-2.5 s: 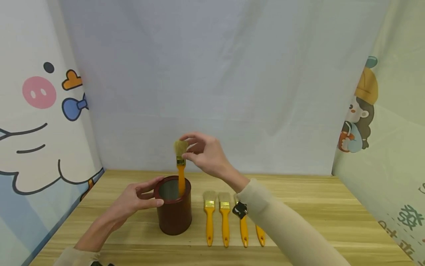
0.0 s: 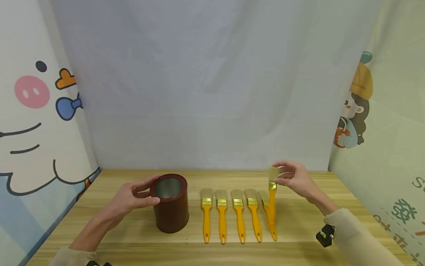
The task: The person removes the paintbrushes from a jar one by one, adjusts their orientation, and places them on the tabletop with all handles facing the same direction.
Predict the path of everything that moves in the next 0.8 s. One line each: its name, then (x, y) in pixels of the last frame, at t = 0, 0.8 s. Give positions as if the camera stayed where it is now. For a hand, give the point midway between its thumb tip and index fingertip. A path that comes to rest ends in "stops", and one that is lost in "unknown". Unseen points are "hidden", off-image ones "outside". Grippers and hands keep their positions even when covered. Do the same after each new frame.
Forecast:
yellow-handled paintbrush: (272, 197) (283, 212)
right hand: (267, 171) (272, 187)

